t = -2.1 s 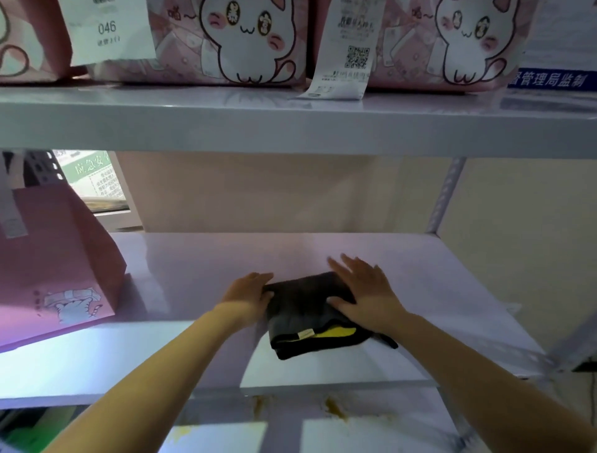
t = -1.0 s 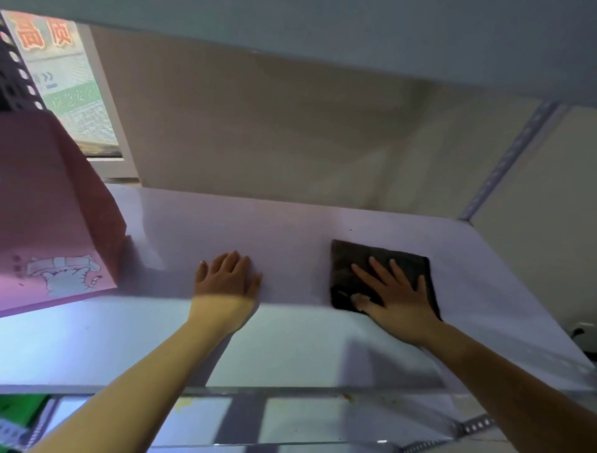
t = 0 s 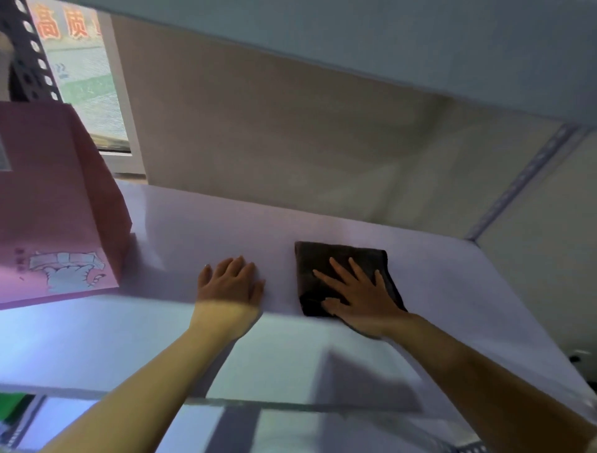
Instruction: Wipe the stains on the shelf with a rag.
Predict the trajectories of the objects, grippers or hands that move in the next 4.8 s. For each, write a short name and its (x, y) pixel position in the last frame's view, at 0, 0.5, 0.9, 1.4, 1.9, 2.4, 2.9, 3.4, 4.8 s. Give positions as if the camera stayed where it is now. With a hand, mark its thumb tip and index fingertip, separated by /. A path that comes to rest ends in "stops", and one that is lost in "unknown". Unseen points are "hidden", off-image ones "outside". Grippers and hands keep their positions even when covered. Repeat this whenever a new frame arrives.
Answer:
dark grey rag: (345, 278) (342, 285) (343, 302) (449, 349) (357, 313) (330, 233) (306, 283) (392, 391) outside
left hand: (260, 283)/(250, 279) (233, 295)/(234, 284) (239, 297)/(236, 284) (252, 299)/(240, 286) (238, 305)/(241, 272) (234, 298)/(240, 275) (226, 290)/(229, 261) (255, 325)/(239, 320) outside
right hand: (321, 300)/(313, 271) (307, 288)/(315, 259) (306, 307)/(315, 274) (392, 332)/(413, 308) (321, 317)/(327, 276) (321, 218)/(321, 220) (290, 281)/(280, 262) (364, 433)/(350, 359) unknown

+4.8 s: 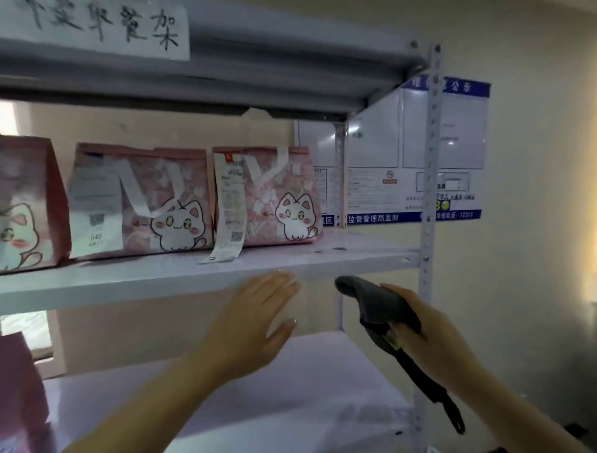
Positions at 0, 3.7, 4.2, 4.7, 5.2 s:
dark grey rag: (392, 327) (326, 245) (336, 250) (348, 255) (290, 267)
right hand: (392, 319)/(379, 289) (288, 251)/(278, 248) unknown

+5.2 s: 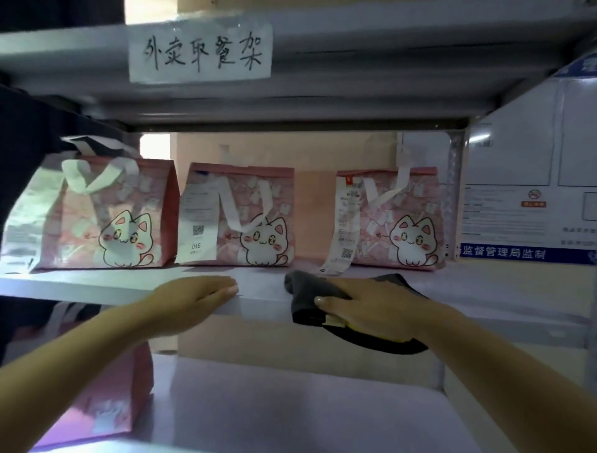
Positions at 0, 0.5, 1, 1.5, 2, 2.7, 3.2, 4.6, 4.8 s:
dark grey rag: (359, 310) (232, 291) (151, 292) (97, 284) (45, 277) (145, 294) (186, 334) outside outside
left hand: (242, 284)/(241, 276) (85, 286)/(117, 268) (8, 281)/(50, 267) (52, 263)/(71, 244) outside (37, 324)/(57, 275) (94, 386)/(115, 329) outside outside
right hand: (314, 301)/(311, 300) (187, 277)/(201, 284) (117, 278)/(136, 269) (73, 271)/(80, 286) outside/(15, 276) (144, 322)/(107, 283) (172, 355)/(141, 352) outside outside

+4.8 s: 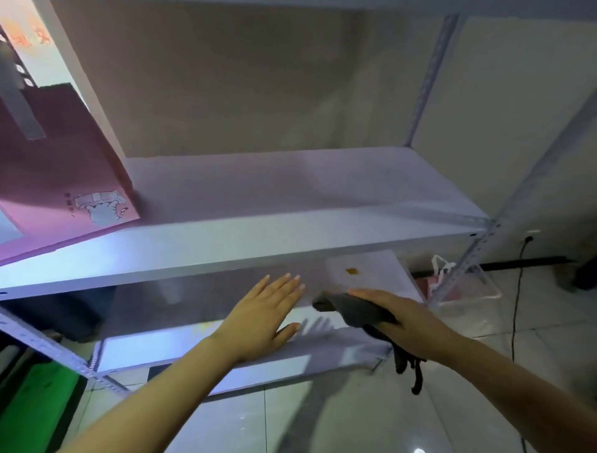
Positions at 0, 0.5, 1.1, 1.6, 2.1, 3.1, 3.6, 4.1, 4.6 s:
dark grey rag: (373, 322) (443, 310) (377, 312) (376, 292) (387, 286) (367, 279) (384, 310) (382, 309) (388, 309)
left hand: (298, 325)/(297, 290) (349, 322)/(328, 303) (334, 313)/(317, 294) (331, 318)/(316, 290) (331, 315)/(315, 287) stops
right hand: (364, 315)/(345, 292) (433, 302)/(423, 293) (359, 321)/(356, 308) (355, 297)/(354, 277) (369, 283)/(365, 269) (348, 284)/(348, 266) (366, 315)/(360, 295) (365, 315)/(360, 294) (372, 318)/(367, 297)

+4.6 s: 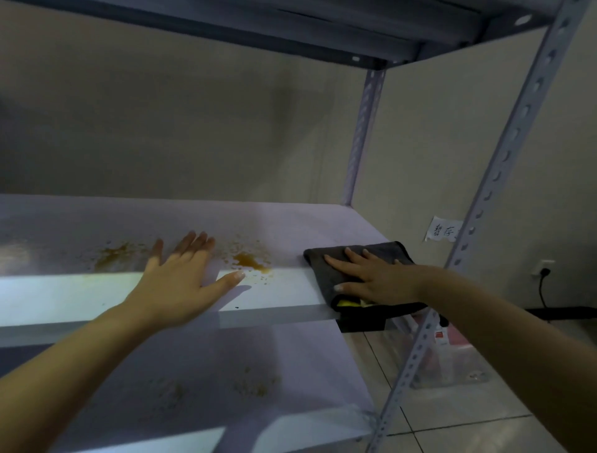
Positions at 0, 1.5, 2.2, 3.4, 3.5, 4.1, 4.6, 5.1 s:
dark grey rag: (366, 278) (377, 278) (383, 270) (365, 264) (356, 265) (343, 258) (300, 250) (288, 245)
left hand: (239, 273)/(213, 229) (239, 273)/(210, 232) (241, 275)/(213, 233) (240, 275)/(213, 233) (241, 275)/(212, 233) (236, 273)/(212, 232) (238, 267)/(210, 225) (147, 264)/(129, 225)
right hand: (332, 291)/(324, 266) (358, 316)/(340, 282) (366, 300)/(347, 289) (341, 278)/(323, 266) (352, 253)/(334, 243) (323, 260)/(318, 239) (269, 247)/(265, 236) (259, 235)/(257, 225)

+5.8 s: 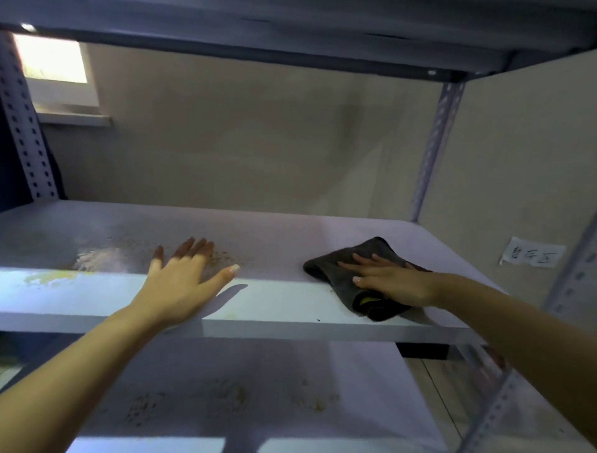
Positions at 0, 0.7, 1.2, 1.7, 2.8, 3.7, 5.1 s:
dark grey rag: (368, 276) (351, 274) (422, 290) (450, 299) (367, 278) (335, 285) (388, 244)
right hand: (352, 277)/(339, 260) (329, 271)/(321, 257) (398, 289)/(385, 270) (446, 306)/(418, 277) (336, 285)/(330, 260) (309, 300)/(298, 268) (356, 250)/(352, 241)

